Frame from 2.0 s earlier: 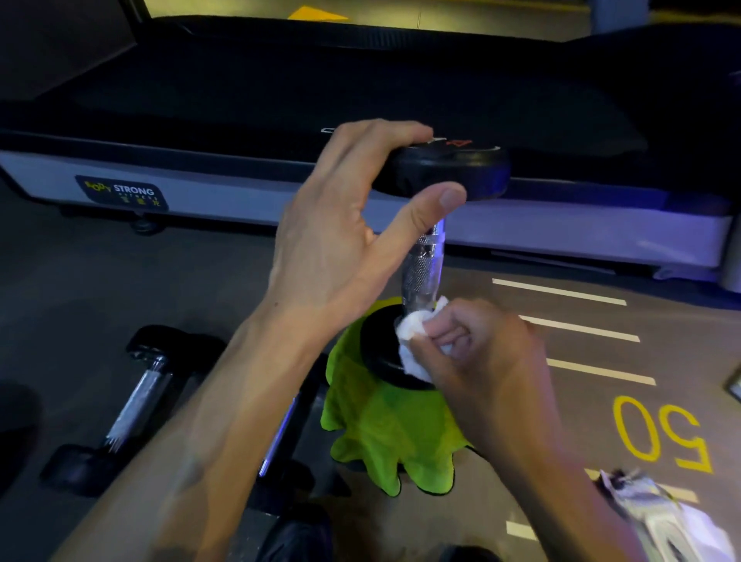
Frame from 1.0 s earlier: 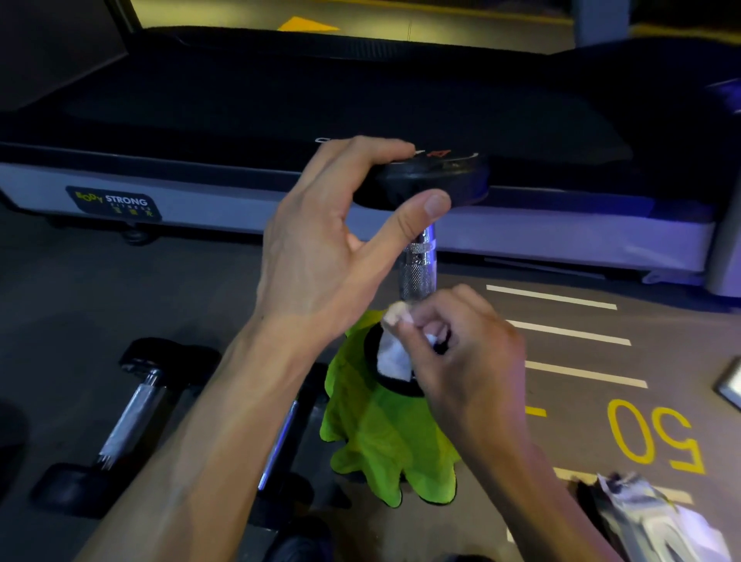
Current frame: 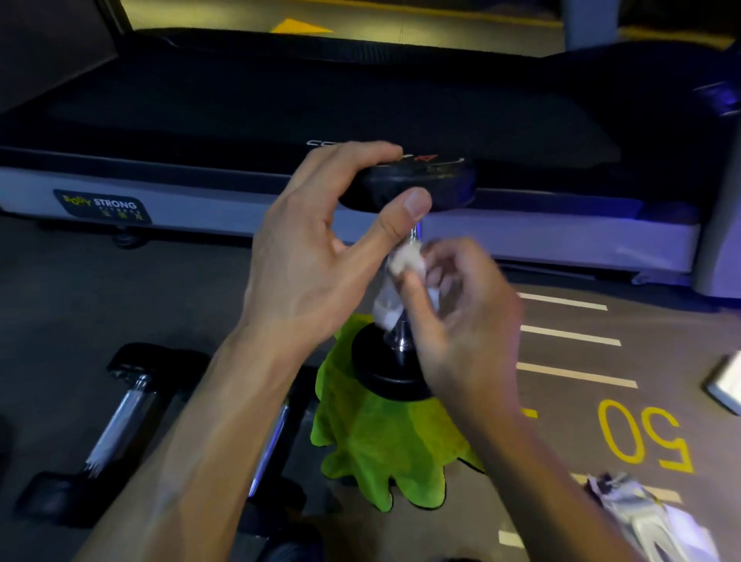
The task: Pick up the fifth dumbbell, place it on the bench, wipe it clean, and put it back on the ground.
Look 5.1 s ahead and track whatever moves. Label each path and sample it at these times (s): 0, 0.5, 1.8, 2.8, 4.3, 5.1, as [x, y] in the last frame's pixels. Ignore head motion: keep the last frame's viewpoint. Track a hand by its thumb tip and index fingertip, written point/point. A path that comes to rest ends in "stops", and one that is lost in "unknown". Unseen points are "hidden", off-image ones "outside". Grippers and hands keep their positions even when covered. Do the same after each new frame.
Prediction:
white wet wipe: [401, 282] [406, 279] [409, 227] [421, 331] [418, 324] [397, 337]
left hand: [410, 184]/[399, 149] [365, 165]/[383, 147] [390, 162]/[401, 146] [398, 170]/[405, 153] [378, 169]/[392, 156] [366, 169]/[383, 160]
right hand: [401, 273]/[417, 278] [408, 258]/[422, 260] [411, 232]/[425, 236] [406, 338]/[438, 328] [425, 325]/[411, 343] [390, 365]/[368, 352]

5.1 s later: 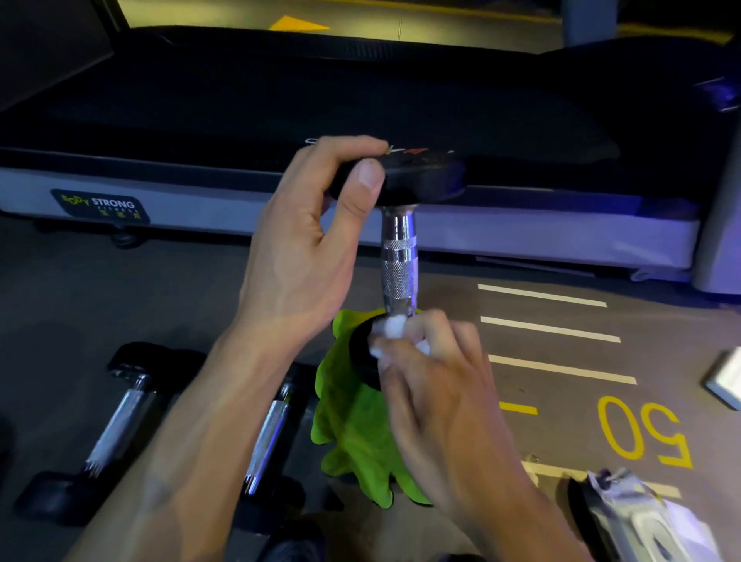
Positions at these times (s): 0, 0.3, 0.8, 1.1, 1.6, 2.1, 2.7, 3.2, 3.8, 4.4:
small black dumbbell with chrome handle: [399, 269] [397, 270] [394, 265] [396, 265] [400, 264] [400, 262] [392, 265] [396, 273] [381, 276] [377, 275]
white wet wipe: [396, 334] [461, 311] [407, 314] [394, 250] [399, 252] [410, 208] [449, 289] [410, 338] [387, 298] [386, 268]
left hand: [363, 165]/[381, 156] [359, 168]/[377, 154] [357, 162]/[371, 153] [364, 160]/[378, 150] [371, 163]/[385, 151] [379, 155]/[390, 144] [346, 162]/[373, 147] [431, 177]/[380, 170] [392, 177]/[351, 165] [388, 173]/[353, 161]
right hand: [389, 362]/[366, 349] [478, 314]/[451, 302] [404, 330]/[413, 320] [399, 254]/[425, 267] [399, 256]/[406, 238] [402, 211]/[394, 223] [447, 309]/[425, 273] [409, 329]/[387, 340] [382, 315]/[375, 295] [366, 294]/[381, 235]

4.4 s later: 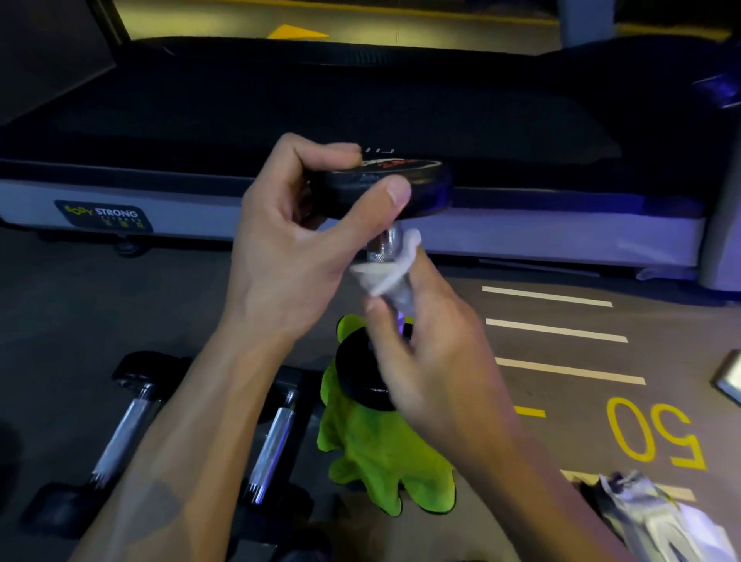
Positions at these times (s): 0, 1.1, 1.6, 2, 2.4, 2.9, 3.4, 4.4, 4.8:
small black dumbbell with chrome handle: [383, 282] [366, 273] [378, 283] [383, 294] [374, 284] [370, 282] [381, 284] [362, 291] [349, 288]
white wet wipe: [391, 273] [357, 234] [391, 246] [403, 256] [410, 318] [393, 332] [383, 346] [433, 281] [370, 330]
left hand: [393, 178]/[356, 167] [361, 174]/[334, 168] [375, 183]/[363, 164] [415, 186]/[375, 185] [380, 168]/[343, 174] [376, 158]/[337, 180] [390, 166]/[355, 178] [355, 182]/[334, 176] [329, 179]/[309, 175]
right hand: [372, 300]/[385, 240] [379, 207]/[347, 238] [413, 226]/[378, 262] [398, 258]/[383, 282] [413, 318]/[413, 330] [399, 357]/[382, 347] [373, 341]/[358, 344] [437, 271]/[443, 278] [382, 336]/[378, 352]

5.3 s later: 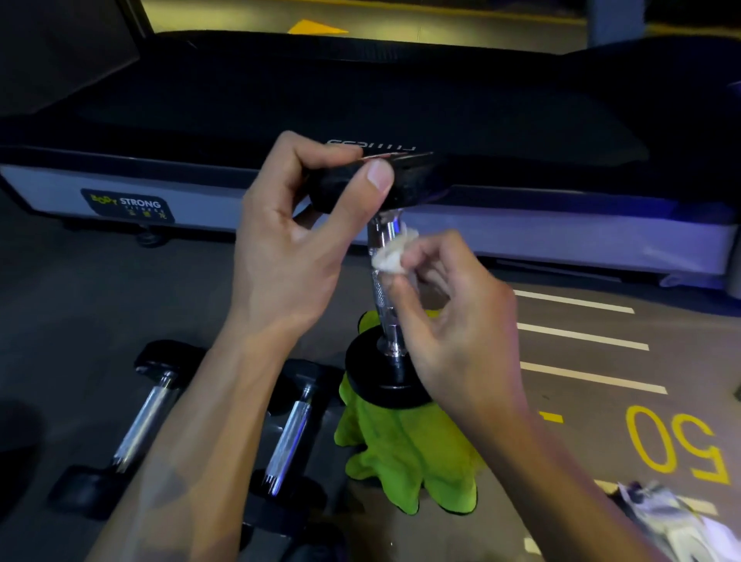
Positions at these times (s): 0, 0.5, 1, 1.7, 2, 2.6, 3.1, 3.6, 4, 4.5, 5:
small black dumbbell with chrome handle: [387, 279] [408, 279] [414, 271] [417, 262] [417, 261] [419, 264] [420, 267] [416, 263] [414, 266] stops
white wet wipe: [394, 254] [457, 253] [456, 254] [463, 257] [458, 251] [470, 290] [459, 282] [474, 222] [426, 246] [438, 216] [430, 221]
left hand: [372, 165]/[357, 162] [412, 166]/[388, 160] [423, 157]/[403, 156] [430, 149]/[407, 152] [433, 148]/[409, 151] [433, 150]/[409, 155] [434, 154]/[411, 157] [429, 144]/[406, 154] [422, 143]/[401, 156] [434, 153]/[411, 157] [452, 146]/[418, 156]
right hand: [392, 276]/[410, 275] [439, 257]/[454, 249] [439, 236]/[455, 243] [431, 234]/[455, 234] [453, 216]/[453, 237] [472, 215]/[454, 280] [460, 242]/[452, 296] [493, 218]/[450, 231] [418, 239]/[435, 205] [438, 220]/[410, 231] [394, 217]/[400, 211]

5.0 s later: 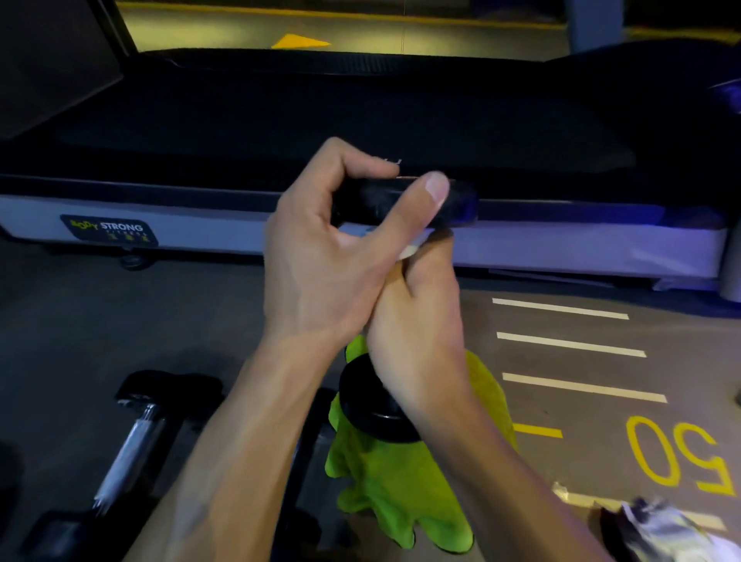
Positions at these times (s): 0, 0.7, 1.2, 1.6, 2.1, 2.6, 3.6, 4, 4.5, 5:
small black dumbbell with chrome handle: [395, 307] [402, 305] [401, 304] [408, 310] [399, 311] [397, 310] [410, 313] [413, 315] [401, 314] [385, 315]
white wet wipe: [410, 249] [427, 256] [406, 269] [423, 275] [432, 254] [411, 252] [395, 303] [404, 318] [395, 312] [382, 308]
left hand: [424, 178]/[392, 186] [419, 181]/[395, 180] [405, 180]/[382, 185] [432, 194]/[401, 190] [426, 191]/[395, 190] [421, 186]/[387, 188] [431, 194]/[398, 188] [441, 207]/[402, 196] [416, 202]/[378, 199] [391, 199]/[355, 199]
right hand: [372, 247]/[379, 239] [427, 246]/[383, 267] [414, 254]/[397, 273] [427, 217]/[378, 236] [420, 238]/[398, 234] [383, 238]/[383, 246] [422, 249]/[372, 282] [372, 299]/[388, 331] [358, 310]/[379, 333] [340, 307]/[362, 329]

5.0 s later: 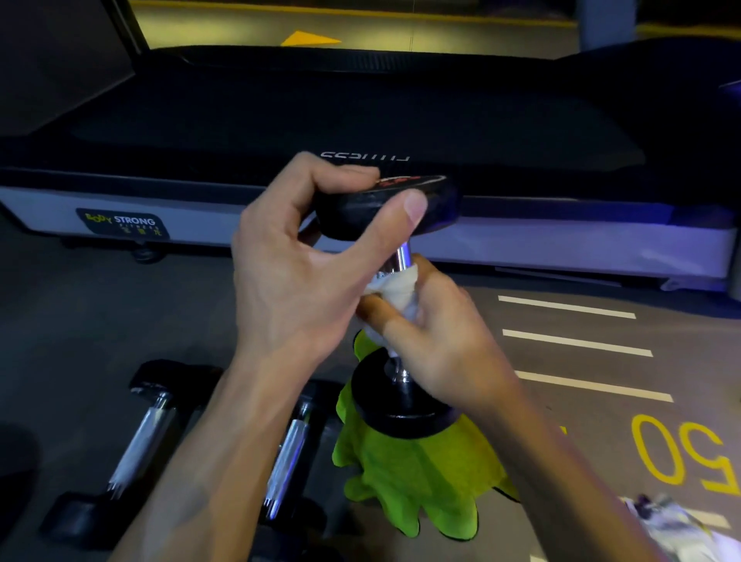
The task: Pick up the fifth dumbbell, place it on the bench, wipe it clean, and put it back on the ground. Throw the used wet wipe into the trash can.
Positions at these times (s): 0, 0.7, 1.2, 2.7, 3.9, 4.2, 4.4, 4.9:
small black dumbbell with chrome handle: [397, 304] [394, 303] [406, 306] [437, 342] outside outside outside outside
white wet wipe: [393, 299] [392, 317] [394, 318] [353, 416] outside outside outside outside
left hand: [405, 192]/[369, 191] [402, 191]/[370, 192] [416, 191]/[382, 191] [466, 228]/[416, 211] outside outside outside outside
right hand: [352, 297]/[373, 319] [365, 310]/[370, 315] [395, 282]/[364, 305] [360, 462]/[353, 407] outside/[261, 549] outside outside outside

